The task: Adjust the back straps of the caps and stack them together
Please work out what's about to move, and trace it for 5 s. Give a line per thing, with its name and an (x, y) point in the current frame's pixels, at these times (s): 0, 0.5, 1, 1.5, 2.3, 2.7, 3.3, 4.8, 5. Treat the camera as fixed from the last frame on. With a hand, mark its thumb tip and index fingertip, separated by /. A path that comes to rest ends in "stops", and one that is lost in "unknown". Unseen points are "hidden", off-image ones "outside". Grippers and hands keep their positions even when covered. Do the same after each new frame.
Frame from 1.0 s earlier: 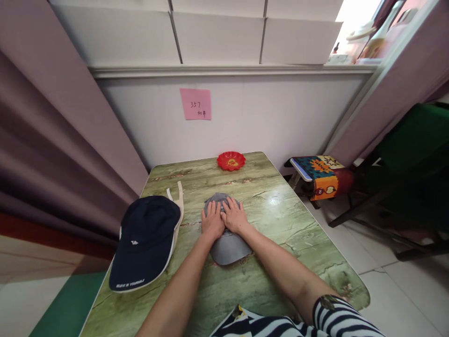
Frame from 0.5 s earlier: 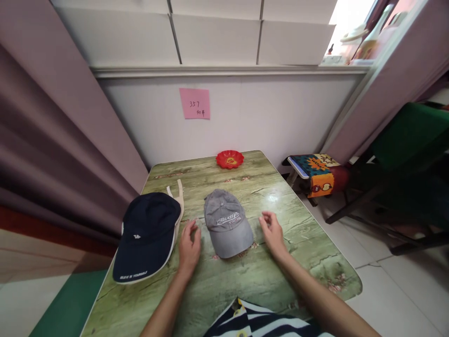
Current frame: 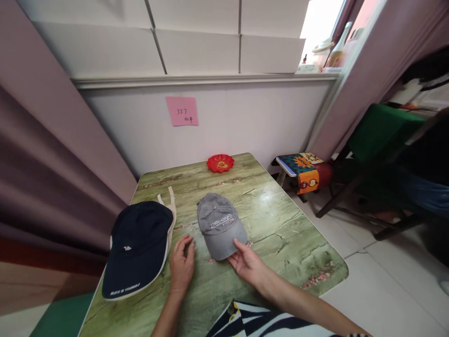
gray baseball cap: (220, 226) (242, 189) (268, 180) (271, 198) stops
left hand: (193, 244)/(194, 241) (195, 245)/(197, 242) (196, 244)/(197, 242) (196, 244)/(198, 242) (195, 244)/(197, 242) (195, 246)/(199, 246) (202, 253)/(203, 246) (118, 221)/(112, 225) (112, 219)/(106, 222)
right hand: (233, 240)/(232, 239) (260, 185)/(260, 184) (288, 192)/(287, 191) (283, 214)/(286, 214) (281, 212)/(285, 215) (284, 214)/(286, 217) (286, 221)/(286, 224) (237, 217)/(237, 221) (237, 217)/(237, 221)

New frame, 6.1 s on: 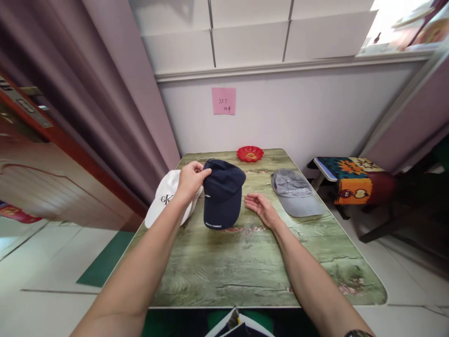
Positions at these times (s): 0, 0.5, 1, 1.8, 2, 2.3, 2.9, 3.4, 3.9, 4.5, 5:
navy baseball cap: (223, 193) (245, 206) (240, 215) (236, 207) (231, 196) (239, 192) (237, 198) (239, 196) (239, 198) stops
left hand: (212, 170)/(203, 172) (232, 190)/(229, 193) (217, 196)/(234, 197) (217, 182)/(219, 181) unknown
right hand: (258, 195)/(249, 196) (258, 195)/(248, 195) (260, 197)/(250, 200) (259, 201)/(256, 193) (251, 201)/(251, 199) (252, 199)/(253, 195) (251, 207)/(249, 195) (245, 205)/(244, 201) (240, 212)/(242, 210) (253, 206)/(251, 201) (246, 200)/(241, 200)

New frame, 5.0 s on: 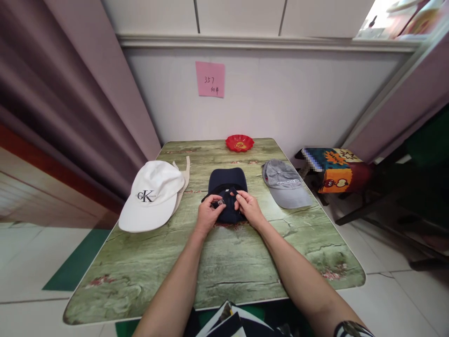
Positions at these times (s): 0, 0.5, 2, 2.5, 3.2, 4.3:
right hand: (237, 195)/(232, 195) (235, 198)/(233, 201) (234, 198)/(229, 202) (235, 198)/(234, 207) (231, 200)/(230, 206) (234, 197)/(233, 205)

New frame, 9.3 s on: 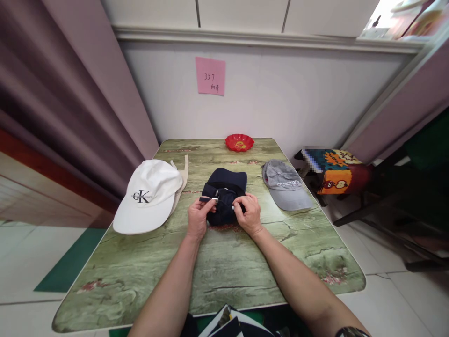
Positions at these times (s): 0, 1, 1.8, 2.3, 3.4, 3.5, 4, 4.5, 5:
left hand: (215, 201)/(213, 201) (225, 204)/(222, 206) (213, 204)/(216, 208) (219, 209)/(219, 215) (210, 205)/(208, 199) (206, 203)/(201, 198) (220, 209)/(216, 206) (222, 206)/(220, 208) (219, 206)/(216, 206)
right hand: (237, 204)/(234, 207) (231, 202)/(230, 203) (236, 200)/(236, 208) (235, 200)/(236, 211) (251, 193)/(242, 198) (249, 196)/(243, 195) (223, 209)/(222, 197) (224, 207)/(225, 207) (226, 208)/(228, 204)

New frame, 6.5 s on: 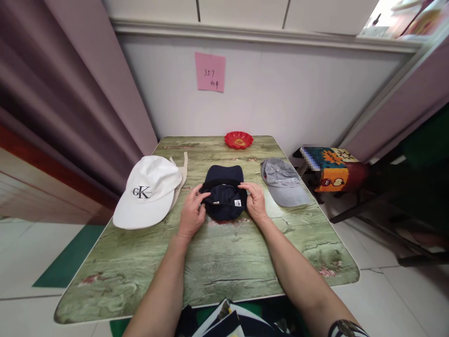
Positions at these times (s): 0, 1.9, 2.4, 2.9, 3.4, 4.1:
navy baseball cap: (224, 193) (192, 236) (197, 229) (208, 207) (291, 154) (287, 177)
right hand: (250, 197)/(238, 189) (215, 236)/(212, 227) (225, 229)/(213, 227) (233, 228)/(229, 220) (304, 178)/(303, 176) (303, 194)/(304, 198)

